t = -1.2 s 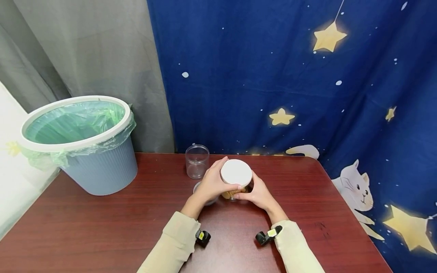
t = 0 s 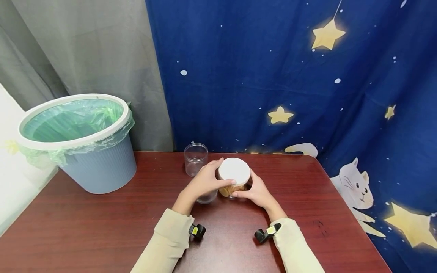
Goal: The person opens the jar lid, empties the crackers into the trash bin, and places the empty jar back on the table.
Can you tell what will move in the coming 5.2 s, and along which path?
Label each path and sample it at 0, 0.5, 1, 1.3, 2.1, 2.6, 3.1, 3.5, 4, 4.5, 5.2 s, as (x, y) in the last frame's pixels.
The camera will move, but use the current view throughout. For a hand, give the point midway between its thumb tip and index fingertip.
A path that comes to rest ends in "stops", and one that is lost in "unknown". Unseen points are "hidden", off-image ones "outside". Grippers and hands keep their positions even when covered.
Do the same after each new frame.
small golden crackers: (231, 190) (232, 189) (232, 189) (235, 186) (235, 186) (237, 187) (240, 186) (238, 186) stops

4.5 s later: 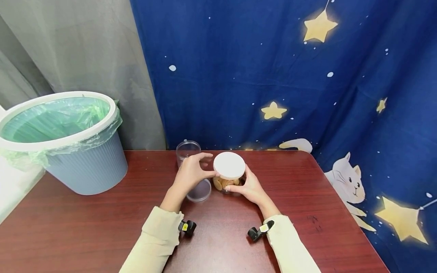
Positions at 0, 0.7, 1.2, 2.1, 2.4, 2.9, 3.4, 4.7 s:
left hand: (212, 166) (220, 164) (222, 164) (213, 169) (212, 167) (221, 165) (223, 164) (214, 164)

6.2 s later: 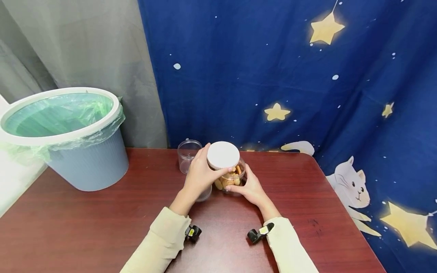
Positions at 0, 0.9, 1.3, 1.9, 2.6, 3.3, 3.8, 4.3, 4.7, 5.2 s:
white jar lid: (223, 155) (202, 168) (199, 176) (195, 184) (194, 188) stops
left hand: (217, 156) (195, 169) (193, 176) (188, 184) (187, 190) (184, 187) (176, 179) (140, 163) (63, 130) outside

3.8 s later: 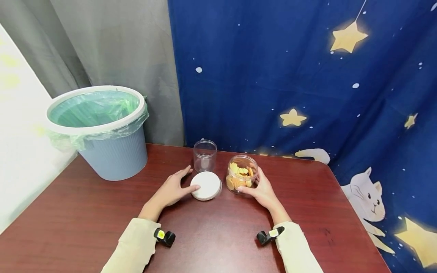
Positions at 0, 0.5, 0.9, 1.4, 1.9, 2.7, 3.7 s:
clear plastic jar: (242, 174) (242, 174) (242, 174) (242, 174) (242, 175) (242, 175) (243, 165)
left hand: (191, 175) (160, 158) (99, 123) (39, 104) (35, 109) (42, 112) (46, 113)
right hand: (241, 176) (241, 176) (241, 176) (241, 176) (240, 177) (240, 176) (240, 166)

